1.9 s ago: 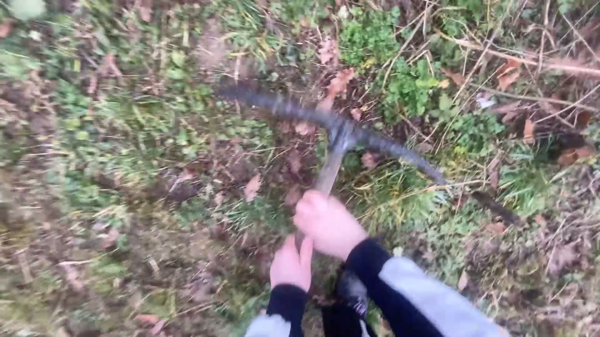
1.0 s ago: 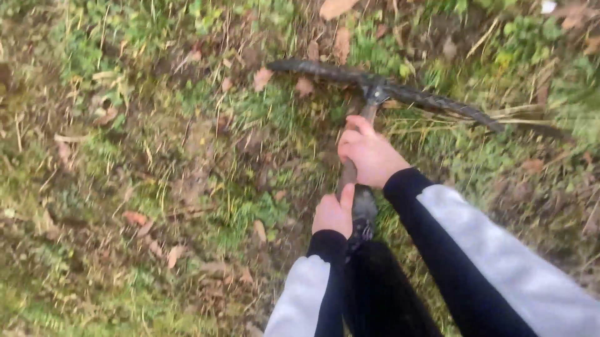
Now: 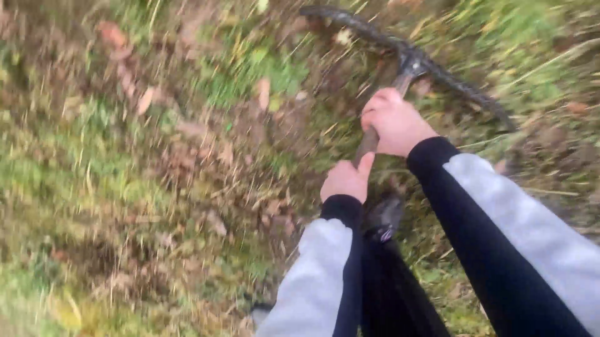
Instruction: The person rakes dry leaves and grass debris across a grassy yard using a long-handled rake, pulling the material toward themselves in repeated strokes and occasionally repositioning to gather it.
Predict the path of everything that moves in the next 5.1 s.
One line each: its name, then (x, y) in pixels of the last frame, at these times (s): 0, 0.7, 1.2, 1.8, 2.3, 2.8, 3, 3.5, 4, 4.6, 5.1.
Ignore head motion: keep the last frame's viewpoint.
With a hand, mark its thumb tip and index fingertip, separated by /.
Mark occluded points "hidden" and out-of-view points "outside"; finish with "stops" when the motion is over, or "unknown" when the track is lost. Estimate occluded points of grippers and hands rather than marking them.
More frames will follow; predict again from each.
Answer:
black rake with wooden handle: (398, 92) (284, 205) (219, 255) (146, 221) (159, 201) (117, 253) (74, 252) (145, 322) (76, 328) outside outside
left hand: (372, 152)/(353, 171) (264, 264)/(268, 271) (221, 318)/(231, 325) (135, 284)/(162, 288) (142, 254)/(164, 265) (135, 301)/(158, 306) (100, 290)/(135, 289) outside outside outside outside
right hand: (375, 139)/(369, 132) (284, 245)/(274, 243) (222, 295)/(212, 294) (162, 265)/(160, 255) (176, 234)/(172, 230) (132, 286)/(130, 287) (108, 270)/(107, 273) outside outside outside outside

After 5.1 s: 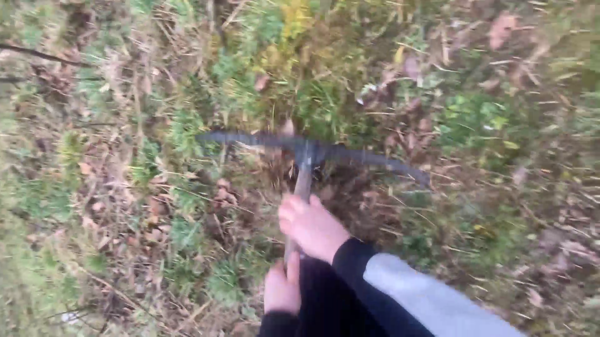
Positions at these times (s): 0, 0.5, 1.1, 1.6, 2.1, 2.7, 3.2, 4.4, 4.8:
black rake with wooden handle: (304, 183) (406, 180) (318, 215) (186, 265) (216, 213) (217, 275) (358, 251) (429, 334) (308, 317)
left hand: (294, 255)/(293, 270) (398, 197)/(371, 206) (276, 256)/(267, 263) outside/(188, 317) (201, 260)/(214, 273) (205, 331)/outside (325, 276)/(315, 273) outside outside
right hand: (295, 236)/(289, 231) (401, 193)/(403, 165) (296, 244)/(290, 233) (171, 313)/(168, 306) (222, 241)/(220, 241) (209, 309)/(205, 313) (347, 266)/(341, 263) (384, 334)/(388, 325) outside/(278, 330)

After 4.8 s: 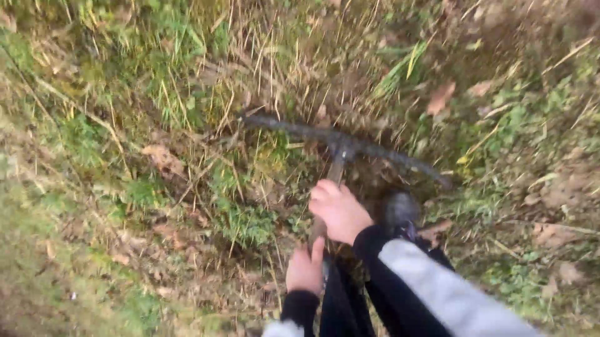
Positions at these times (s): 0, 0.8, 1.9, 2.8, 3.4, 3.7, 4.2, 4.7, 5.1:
black rake with wooden handle: (336, 172) (369, 196) (373, 170) (242, 247) (263, 309) (242, 314) (242, 309) (313, 336) (345, 275)
left hand: (321, 238)/(309, 250) (344, 249)/(340, 276) (365, 233)/(359, 245) (253, 283)/(276, 268) outside outside outside outside (344, 324)/(350, 326)
right hand: (331, 220)/(317, 213) (352, 236)/(352, 235) (371, 218)/(361, 215) (254, 263)/(238, 261) outside outside/(262, 336) outside outside (345, 309)/(344, 310)

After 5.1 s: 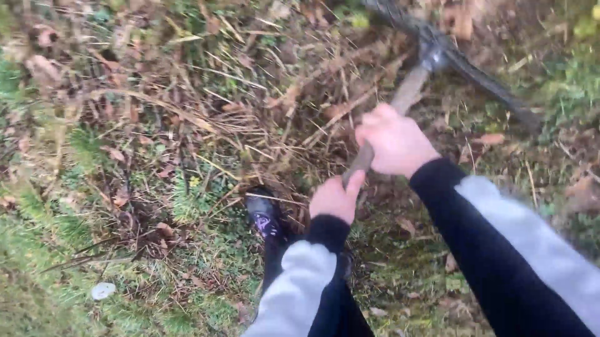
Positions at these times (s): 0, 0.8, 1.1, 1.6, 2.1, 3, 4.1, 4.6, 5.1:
black rake with wooden handle: (408, 94) (349, 219) (464, 172) (322, 249) (467, 276) (446, 309) (344, 251) (217, 275) (213, 209)
long curved tan stick: (164, 105) (164, 105) (164, 105) (164, 105) (164, 105) (164, 105) hidden (263, 151) (172, 113)
left hand: (356, 174)/(345, 198) (300, 288)/(288, 302) (395, 220)/(371, 233) (267, 303)/(252, 313) (421, 296)/(394, 278) (392, 325)/(371, 334) (299, 281)/(285, 277) (177, 321)/(172, 326) (173, 264)/(179, 263)
right hand: (369, 155)/(368, 154) (322, 271)/(322, 275) (413, 209)/(411, 210) (293, 296)/(292, 293) (430, 283)/(428, 274) (407, 312)/(401, 312) (314, 259)/(314, 254) (185, 314)/(180, 310) (184, 249)/(176, 245)

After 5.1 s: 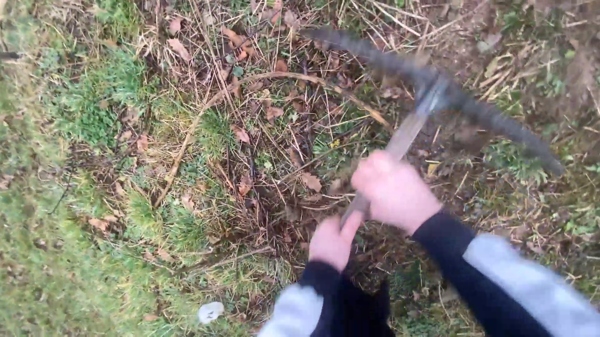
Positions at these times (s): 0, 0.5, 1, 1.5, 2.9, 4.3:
black rake with wooden handle: (406, 136) (375, 50) (363, 76) (276, 250) (342, 299) outside
long curved tan stick: (314, 80) (314, 80) (314, 80) (272, 226) (332, 250) (295, 325)
left hand: (360, 214)/(348, 226) (359, 58)/(358, 100) (321, 137)/(326, 181) (258, 325)/(262, 331) outside outside
right hand: (371, 194)/(363, 189) (385, 56)/(379, 52) (347, 134)/(344, 135) (265, 299)/(257, 295) (328, 334)/(325, 332) outside

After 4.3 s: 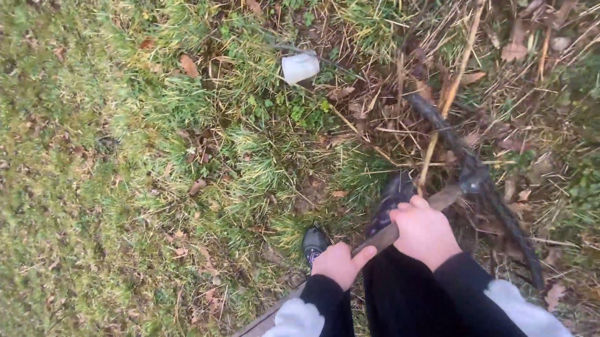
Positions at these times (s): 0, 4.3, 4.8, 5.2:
long curved tan stick: (448, 103) outside outside hidden
right hand: (405, 232)/(402, 231) outside (81, 256)/(38, 223) (260, 297)/(259, 284)

